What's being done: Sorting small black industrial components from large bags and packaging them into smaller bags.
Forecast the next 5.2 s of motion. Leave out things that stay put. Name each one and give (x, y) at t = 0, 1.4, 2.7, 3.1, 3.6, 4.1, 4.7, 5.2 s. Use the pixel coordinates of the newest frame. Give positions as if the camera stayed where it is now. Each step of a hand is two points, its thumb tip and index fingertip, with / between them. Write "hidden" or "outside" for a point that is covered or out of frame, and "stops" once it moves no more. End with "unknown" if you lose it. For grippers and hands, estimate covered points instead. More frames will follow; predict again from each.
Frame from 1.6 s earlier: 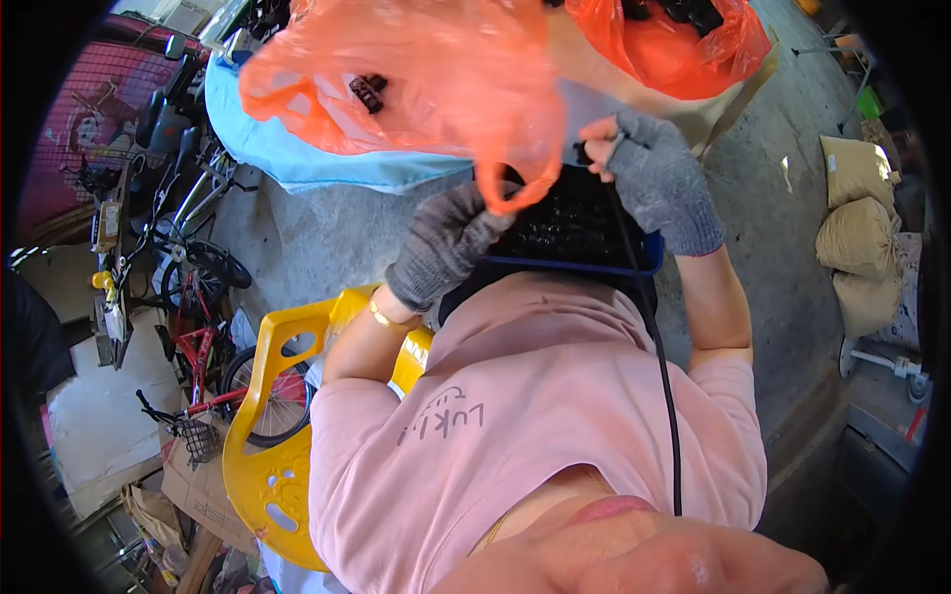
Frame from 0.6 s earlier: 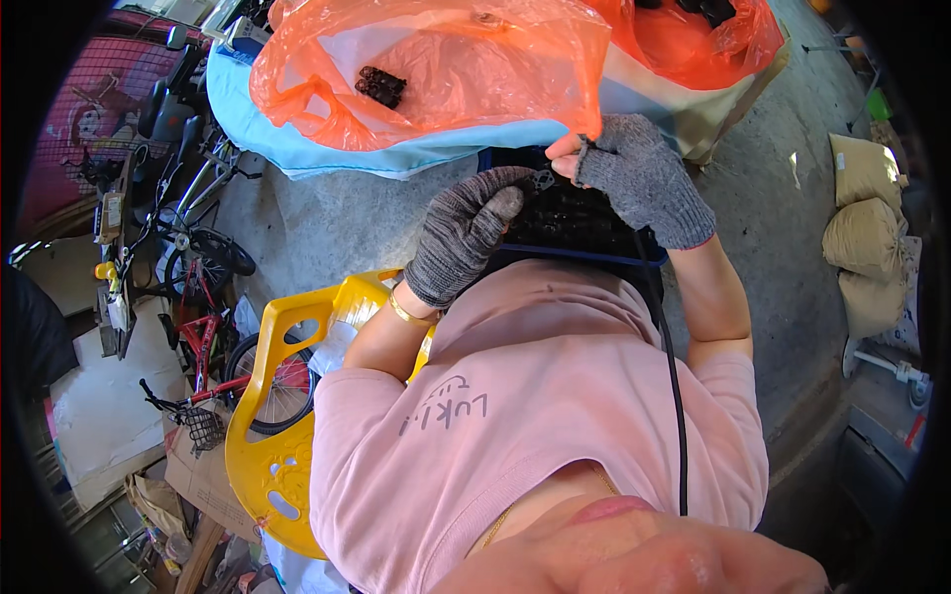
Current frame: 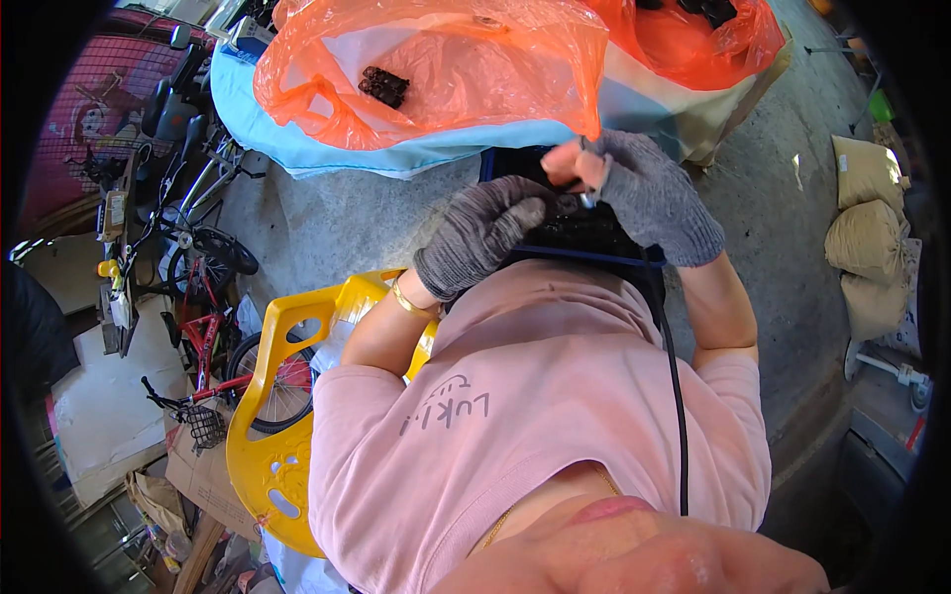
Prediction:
small black plastic component: (383, 86) hidden (467, 126) (547, 161) (574, 184) hidden hidden hidden
left hand: (540, 205)/(548, 198) (403, 60)/(385, 24) (464, 158)/(465, 121) (534, 183)/(542, 157) (552, 198)/(560, 186) (588, 229)/(587, 202) (369, 47)/(360, 43) (379, 133)/(377, 110)
right hand: (569, 158)/(557, 177) (665, 13)/outside (539, 95)/(535, 92) (570, 134)/(565, 137) (586, 132)/(563, 144) (645, 61)/(649, 50) (661, 6)/outside (652, 138)/(638, 121)

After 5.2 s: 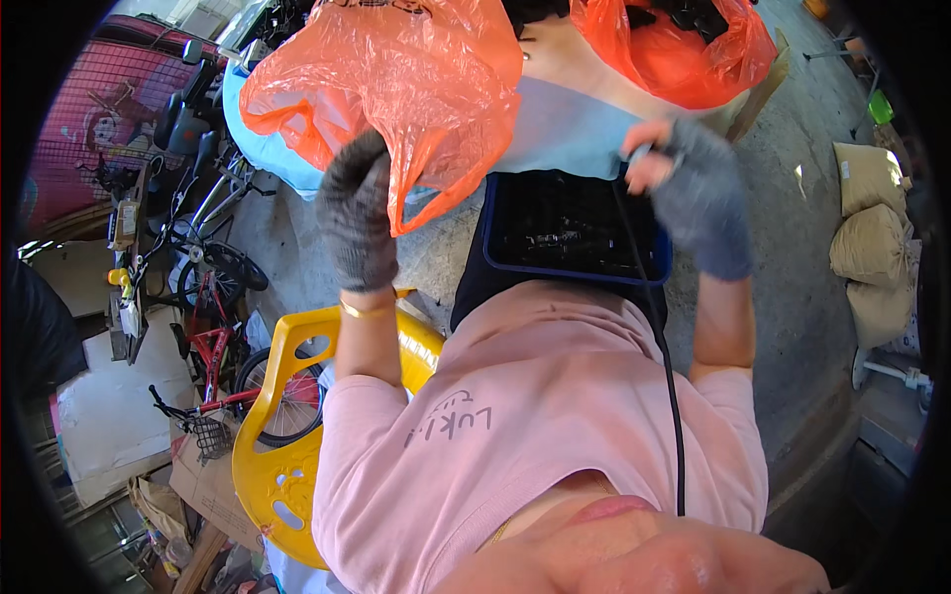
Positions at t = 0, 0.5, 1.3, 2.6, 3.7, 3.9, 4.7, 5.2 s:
light orange plastic bag: (389, 92) (389, 92) (389, 92) (389, 92) (320, 238) (275, 386) (362, 457) (388, 451)
left hand: (380, 163)/(378, 141) (507, 233)/(527, 218) (533, 230)/(542, 224) (331, 142)/(239, 141) (330, 270)/(318, 261) (278, 370)/(269, 370) (355, 425)/(355, 419) (375, 436)/(379, 429)
right hand: (639, 160)/(626, 144) (555, 206)/(546, 202) (575, 192)/(564, 199) (642, 219)/(652, 165) (510, 230)/(444, 216) (698, 33)/(692, 5) (758, 75)/(779, 43) (751, 81)/(768, 54)

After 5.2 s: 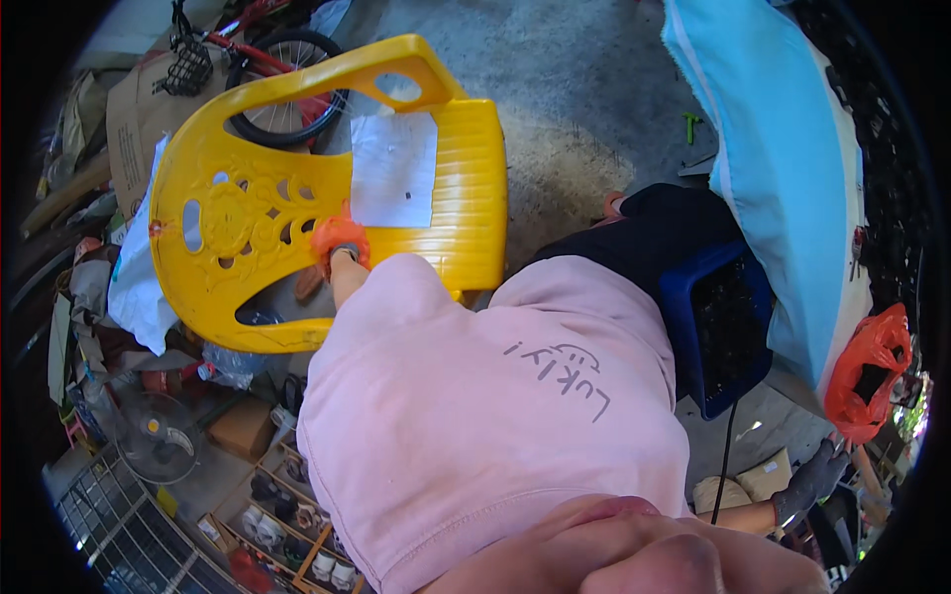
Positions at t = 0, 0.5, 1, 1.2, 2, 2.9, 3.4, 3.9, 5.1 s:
light orange plastic bag: (340, 241) (463, 85) (859, 288) (877, 257) hidden hidden hidden hidden hidden
left hand: (345, 218)/(354, 215) (442, 93)/(466, 65) (830, 222)/(815, 179) (779, 291)/(865, 220) unknown
right hand: (834, 434)/(849, 439) (843, 447)/(869, 456) (815, 302)/(834, 275) (807, 232)/(831, 203) (819, 333)/(833, 327) (807, 338)/(826, 327) stops

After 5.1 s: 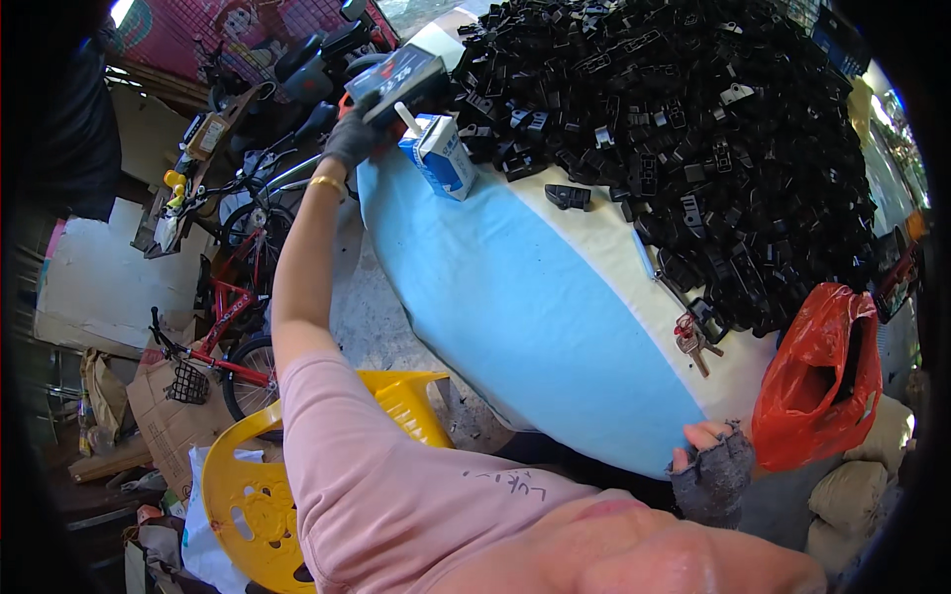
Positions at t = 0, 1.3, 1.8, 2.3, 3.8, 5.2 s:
red plastic bag of black parts: (819, 377) (840, 378) (848, 430) (847, 501) (823, 430) (809, 491)
left hand: (389, 127)/(376, 93) (843, 350)/(841, 313) unknown
right hand: (678, 454)/(689, 433) (890, 397)/(896, 385) unknown

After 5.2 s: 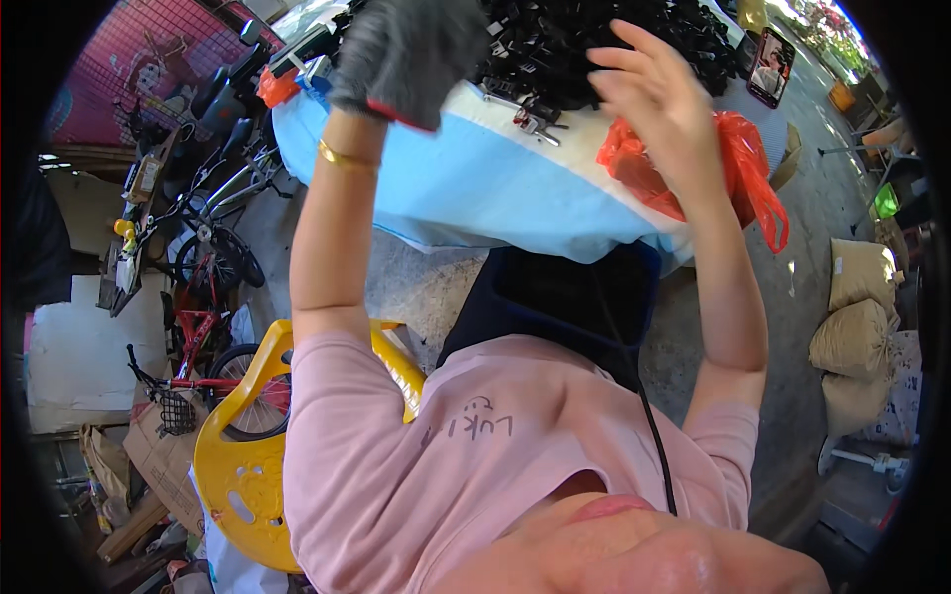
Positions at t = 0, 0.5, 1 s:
gray fingerless glove with red cuff: (423, 62) (531, 74) (556, 88)
left hand: (469, 25)/outside (489, 70)/(516, 48) (394, 66)/(445, 34)
right hand: (611, 85)/(608, 45) (532, 71)/(524, 59) (572, 76)/(551, 30)

